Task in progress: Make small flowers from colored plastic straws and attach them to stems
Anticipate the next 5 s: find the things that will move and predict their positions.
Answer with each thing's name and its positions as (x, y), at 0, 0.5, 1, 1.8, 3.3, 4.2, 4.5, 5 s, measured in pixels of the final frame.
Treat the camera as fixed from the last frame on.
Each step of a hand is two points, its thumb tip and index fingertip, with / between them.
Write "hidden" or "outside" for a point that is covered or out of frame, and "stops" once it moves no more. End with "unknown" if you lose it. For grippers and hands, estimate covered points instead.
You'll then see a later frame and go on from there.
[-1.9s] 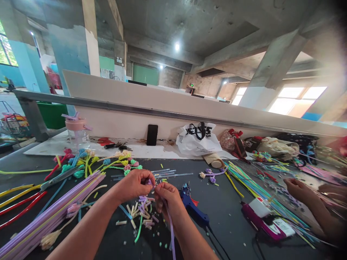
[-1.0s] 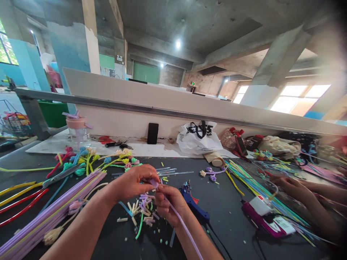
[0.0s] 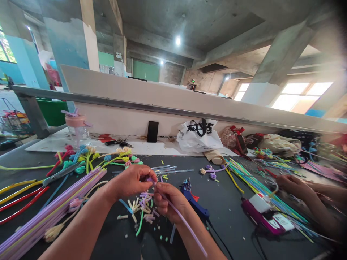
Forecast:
purple straw flower with stem: (172, 207) (169, 206) (174, 207) (177, 184) (176, 186) (156, 185) (154, 184) (160, 179)
left hand: (151, 184)/(155, 185) (151, 184)/(153, 181) (153, 186)/(155, 184) (160, 183)/(158, 180) (155, 185)/(154, 183) (152, 185)/(152, 182) (152, 186)/(152, 184) (152, 179)/(149, 178)
right hand: (158, 185)/(156, 190) (158, 183)/(158, 184) (161, 182)/(159, 183) (158, 187)/(160, 181) (157, 189)/(157, 185) (156, 187)/(155, 183) (157, 188)/(155, 187) (168, 183)/(166, 179)

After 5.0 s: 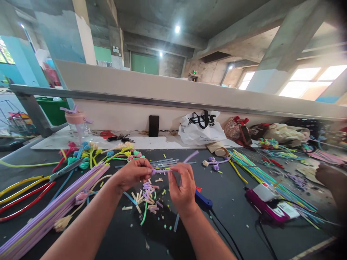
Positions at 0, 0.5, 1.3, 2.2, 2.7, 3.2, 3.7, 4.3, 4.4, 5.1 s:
purple straw flower with stem: (163, 171) (173, 164) (172, 169) (171, 169) (170, 170) (166, 169) (156, 178) stops
left hand: (154, 172)/(151, 171) (160, 170)/(157, 170) (159, 176)/(156, 174) (157, 174)/(154, 173) (157, 175)/(154, 174) (152, 173)/(150, 172) (156, 178)/(153, 178) (154, 183)/(151, 181) (153, 183)/(151, 180) (154, 180)/(151, 178)
right hand: (170, 175)/(169, 171) (160, 176)/(161, 172) (160, 176)/(163, 179) (156, 177)/(161, 171) (157, 179)/(159, 174) (160, 176)/(160, 183) (157, 180)/(156, 178) (156, 185)/(155, 181) (158, 181)/(158, 173) (154, 182)/(152, 180)

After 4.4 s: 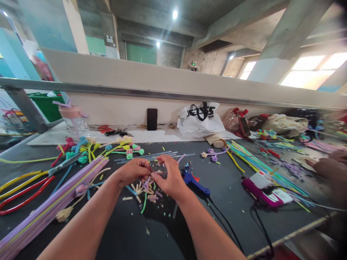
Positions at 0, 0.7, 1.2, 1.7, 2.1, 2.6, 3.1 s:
purple straw flower with stem: (153, 173) (152, 171) (152, 171) (154, 171) (155, 168) (163, 161) (157, 154)
left hand: (152, 173)/(150, 171) (153, 171)/(150, 169) (152, 171)/(148, 169) (152, 172)/(150, 171) (154, 169)/(153, 168) (165, 166)/(169, 161) (158, 153)/(161, 153)
right hand: (157, 171)/(157, 164) (153, 172)/(151, 171) (153, 174)/(151, 170) (158, 168)/(154, 163) (157, 169)/(155, 173) (166, 163)/(162, 167) (168, 163)/(161, 159)

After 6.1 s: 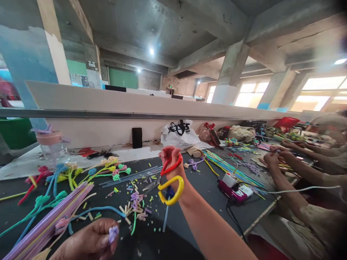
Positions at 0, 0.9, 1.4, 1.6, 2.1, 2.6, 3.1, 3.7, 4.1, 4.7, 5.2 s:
purple straw flower with stem: (113, 234) (132, 221) (124, 204) (124, 203) (126, 205) (128, 203) (124, 207) (129, 205) (130, 205) (128, 203) (127, 229)
scissors with red and yellow handles: (164, 182) (148, 218) (148, 214) (148, 213) (145, 212) (144, 212) (151, 205) (145, 217) (143, 218) stops
left hand: (111, 235)/(112, 248) (133, 222)/(140, 227) (126, 204)/(128, 213) (125, 207)/(126, 211) (126, 209)/(127, 210) (129, 207)/(128, 218) (126, 206)/(129, 208) (132, 212)/(134, 210) (133, 213)/(136, 211) (132, 211)/(137, 205) (133, 208)/(138, 202)
right hand: (179, 148)/(165, 151) (154, 239)/(144, 246) unknown

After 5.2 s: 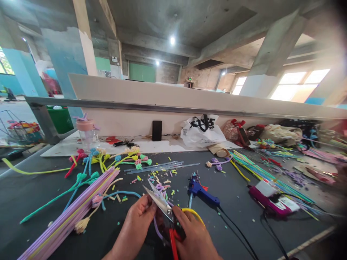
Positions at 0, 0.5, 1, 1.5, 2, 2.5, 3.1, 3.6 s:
purple straw flower with stem: (155, 220) (156, 224) (154, 228) (154, 231) (154, 206) (155, 228) (153, 242) (154, 249)
scissors with red and yellow handles: (171, 214) (171, 215) (172, 215) (172, 219) (187, 215) (183, 233) (182, 241) (183, 244)
left hand: (160, 200)/(164, 196) (163, 205)/(164, 200) (164, 205)/(164, 207) (162, 207)/(163, 206) (156, 204)/(159, 210) (154, 225)/(155, 233) (152, 240)/(154, 242) (154, 247)/(158, 248)
right hand: (176, 231)/(171, 208) (174, 229)/(170, 209) (178, 230)/(171, 209) (174, 233)/(169, 212) (185, 231)/(179, 208) (193, 250)/(180, 231) (189, 257)/(175, 237) (189, 257)/(182, 251)

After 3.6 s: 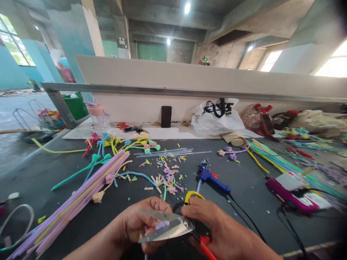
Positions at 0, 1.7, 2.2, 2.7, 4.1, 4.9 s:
purple straw flower with stem: (161, 226) hidden (158, 188) (166, 169) (168, 164) (169, 168)
scissors with red and yellow handles: (189, 225) (67, 172) (77, 174) stops
right hand: (196, 238)/(188, 231) (65, 168)/(77, 163) unknown

